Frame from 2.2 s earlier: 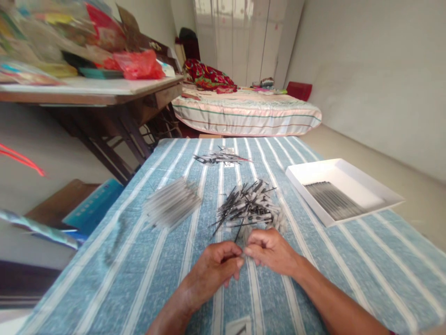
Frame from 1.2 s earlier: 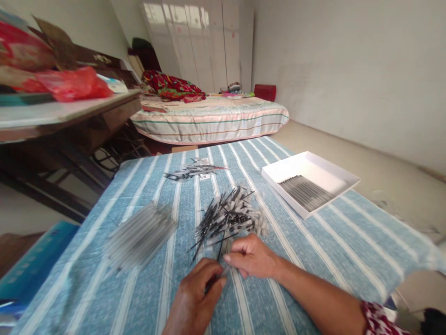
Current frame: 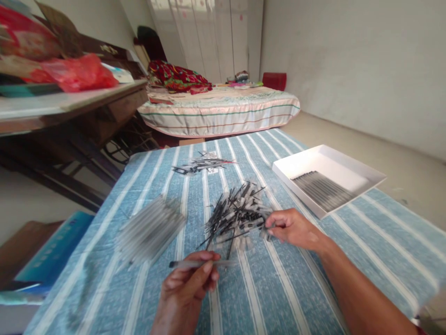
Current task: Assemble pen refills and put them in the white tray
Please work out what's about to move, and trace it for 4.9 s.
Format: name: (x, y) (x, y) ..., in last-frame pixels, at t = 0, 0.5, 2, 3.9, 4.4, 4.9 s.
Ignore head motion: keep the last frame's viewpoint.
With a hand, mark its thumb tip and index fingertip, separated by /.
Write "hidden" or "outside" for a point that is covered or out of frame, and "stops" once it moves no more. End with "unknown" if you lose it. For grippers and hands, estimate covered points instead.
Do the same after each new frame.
translucent grey pen: (201, 263) (199, 263) (204, 265) (300, 189) (332, 181) (330, 184)
right hand: (269, 232)/(269, 233) (262, 230)/(258, 231) (245, 249)/(249, 243) (309, 190)/(304, 192) (341, 182)/(338, 185) (337, 182)/(338, 187)

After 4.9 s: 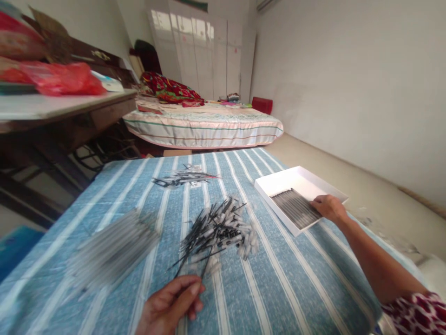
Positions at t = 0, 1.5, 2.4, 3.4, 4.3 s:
translucent grey pen: hidden (167, 271) (196, 270) (186, 270) (204, 272)
right hand: (313, 202)/(314, 206) (240, 242)/(239, 250) (240, 240)/(235, 242) (248, 253)/(246, 260) (260, 253)/(253, 259)

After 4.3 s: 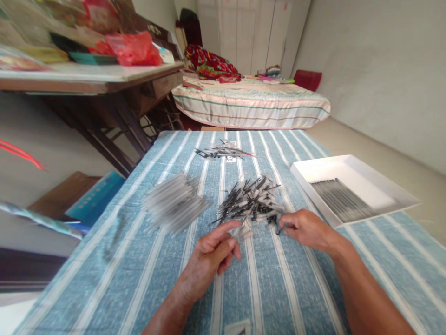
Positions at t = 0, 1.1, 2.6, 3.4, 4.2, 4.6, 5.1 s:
translucent grey pen: (237, 230) (246, 242) (246, 251) stops
left hand: (236, 239)/(240, 224) (246, 251)/(253, 238) (248, 257)/(255, 262) (250, 260)/(254, 266) stops
right hand: (289, 229)/(280, 232) (259, 242)/(255, 240) (255, 251)/(254, 254) (252, 246)/(266, 263) (252, 249)/(262, 258) stops

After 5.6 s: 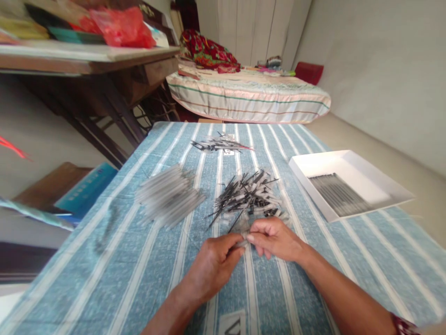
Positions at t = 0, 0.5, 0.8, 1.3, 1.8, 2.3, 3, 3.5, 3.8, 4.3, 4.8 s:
translucent grey pen: (243, 240) (228, 230) (220, 240) (216, 235) (214, 231) (222, 229) (223, 230) (225, 229) (233, 230) (267, 196) (329, 187)
left hand: (241, 249)/(247, 253) (235, 238)/(231, 244) (231, 231)/(229, 233) (223, 224)/(221, 230) (220, 223)/(219, 227) (211, 221)/(206, 221) (217, 223)/(212, 226) (218, 223)/(213, 228) (232, 227)/(227, 226) (239, 232)/(234, 223) (244, 242)/(241, 240)
right hand: (247, 238)/(255, 247) (282, 196)/(286, 204) (275, 206)/(278, 208) (272, 222)/(269, 226) (265, 223)/(261, 224) (259, 234)/(260, 231) (247, 237)/(250, 235) (245, 237)/(248, 237) (243, 237)/(243, 239) (282, 206)/(277, 209) (336, 194)/(329, 196)

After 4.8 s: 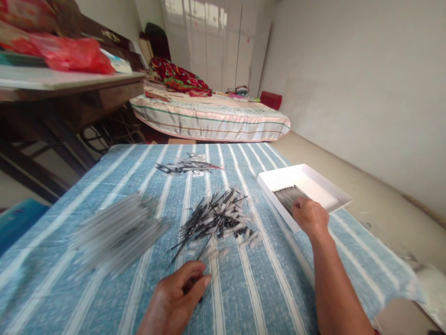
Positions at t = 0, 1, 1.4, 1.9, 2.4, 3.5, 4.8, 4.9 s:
translucent grey pen: hidden hidden hidden hidden hidden (181, 260) (192, 259) (195, 261)
small black end plug: (201, 299) (201, 299) (201, 299) (201, 299) (201, 299) (201, 299) (199, 303) (206, 285)
left hand: (212, 277)/(210, 275) (205, 279)/(205, 283) (196, 276)/(198, 278) (154, 266)/(158, 261) (154, 262)/(155, 269) (180, 268)/(184, 273) (190, 270)/(196, 259) (194, 274)/(200, 262)
right hand: (298, 208)/(294, 210) (294, 212)/(294, 216) (261, 216)/(261, 218) (221, 250)/(212, 247) (220, 249)/(213, 252) (234, 233)/(226, 236) (201, 305)/(206, 312) (206, 291)/(211, 292)

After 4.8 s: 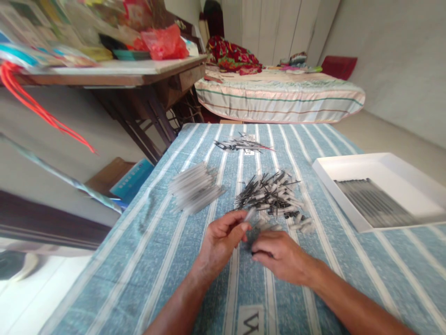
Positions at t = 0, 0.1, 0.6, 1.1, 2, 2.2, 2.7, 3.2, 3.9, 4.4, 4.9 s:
translucent grey pen: (249, 217) (252, 220) (263, 229) (263, 229) (263, 237) stops
small black end plug: (252, 252) (260, 241) (273, 226) (273, 227) (270, 234) (271, 233) (271, 234) hidden hidden hidden hidden
left hand: (249, 225)/(251, 219) (251, 229)/(255, 221) (258, 238)/(264, 236) (259, 239)/(265, 238) (258, 242)/(264, 248) (258, 242)/(264, 248) (258, 245)/(264, 252) (257, 243)/(264, 248) stops
right hand: (254, 254)/(257, 261) (259, 246)/(262, 248) (274, 232)/(274, 228) (273, 234)/(272, 229) (269, 241)/(269, 235) (270, 239)/(268, 234) (268, 239)/(274, 244) (269, 235)/(276, 243) (270, 232)/(278, 244) (270, 231)/(278, 242) (269, 234)/(274, 237)

